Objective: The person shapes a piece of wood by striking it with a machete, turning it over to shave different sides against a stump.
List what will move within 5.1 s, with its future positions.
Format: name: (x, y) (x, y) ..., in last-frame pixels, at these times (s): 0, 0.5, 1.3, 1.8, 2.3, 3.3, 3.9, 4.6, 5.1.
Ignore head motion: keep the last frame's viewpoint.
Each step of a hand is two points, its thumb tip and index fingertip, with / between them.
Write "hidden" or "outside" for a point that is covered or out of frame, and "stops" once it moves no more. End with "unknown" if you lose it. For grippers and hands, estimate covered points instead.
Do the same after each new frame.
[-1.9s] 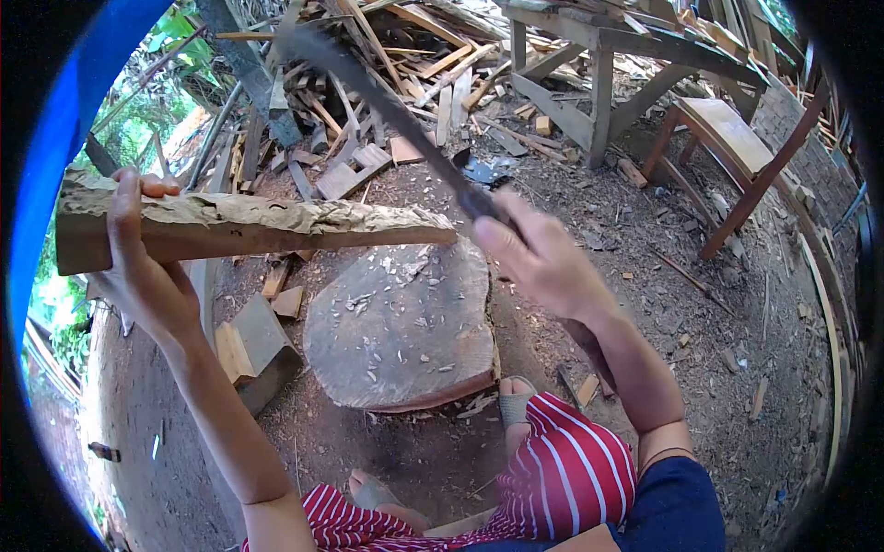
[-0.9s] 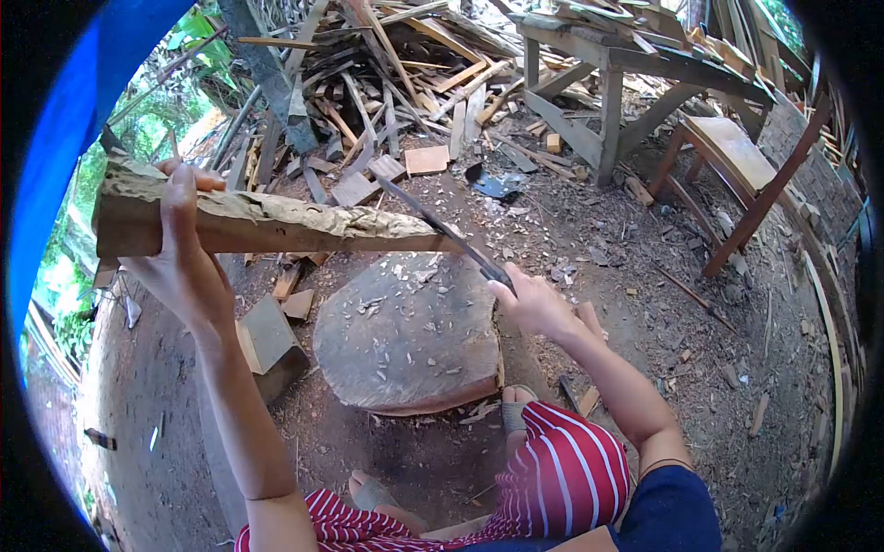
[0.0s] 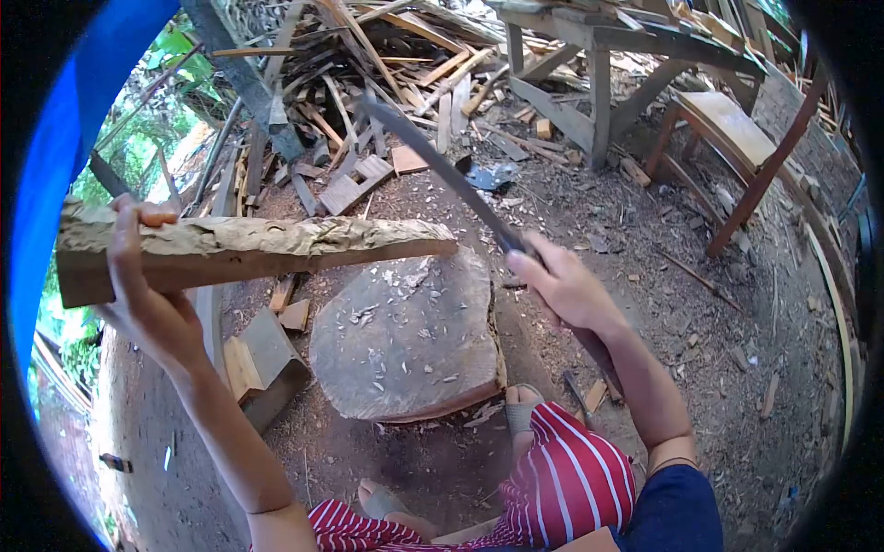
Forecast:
long rough-edged piece of wood: (256, 248) (253, 262) (258, 257) (250, 271) (250, 267) (264, 252) (249, 241) (222, 242) (281, 161)
long-handled machete: (490, 221) (509, 281) (449, 195) (467, 249) (482, 260) (462, 166) (437, 183) (466, 269) (515, 169)
left hand: (124, 226)/(135, 203) (128, 240)/(133, 225) (130, 237)/(130, 214) (136, 262)/(133, 237) (149, 258)/(137, 231) (127, 229)/(129, 201) (116, 200)/(111, 189) (58, 208)/(68, 181) (174, 55)/(143, 55)
right hand: (516, 259)/(525, 267) (522, 304)/(531, 307) (482, 248)/(490, 247) (488, 275)/(499, 279) (496, 286)/(510, 279) (497, 238)/(494, 234) (476, 247)/(473, 245) (486, 298)/(498, 295) (518, 211)/(510, 234)

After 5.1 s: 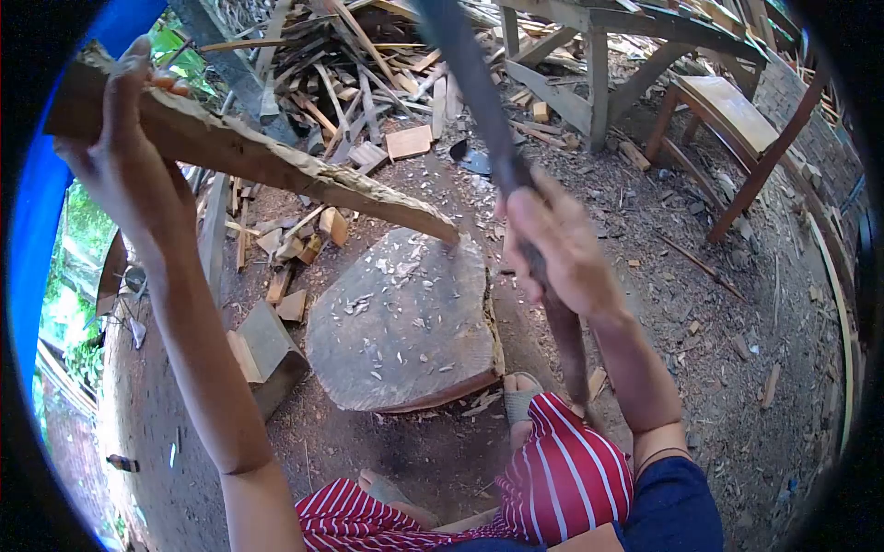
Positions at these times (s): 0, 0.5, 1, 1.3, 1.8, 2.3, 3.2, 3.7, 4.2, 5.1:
long rough-edged piece of wood: (256, 157) (250, 166) (239, 170) (253, 173) (252, 184) (246, 184) (258, 190) (295, 188) (251, 222) (237, 275)
long-handled machete: (503, 155) (488, 252) (479, 256) (476, 169) (471, 244) (477, 257) (489, 260) (482, 191) (481, 203) (519, 304)
left hand: (140, 63)/(113, 66) (138, 73)/(96, 86) (128, 89)/(97, 103) (124, 94)/(114, 93) (117, 113)/(123, 107) (138, 125)/(128, 113) (116, 129)/(131, 113) (106, 123)/(129, 89) (92, 193)/(112, 149) (108, 271)/(104, 256)
right hand: (506, 199)/(498, 223) (505, 276)/(511, 293) (489, 280)/(499, 276) (499, 215)/(498, 231) (488, 273)/(498, 289) (490, 286)/(501, 283) (502, 288)/(509, 290) (502, 248)/(509, 233) (506, 264)/(514, 271) (536, 345)/(543, 342)

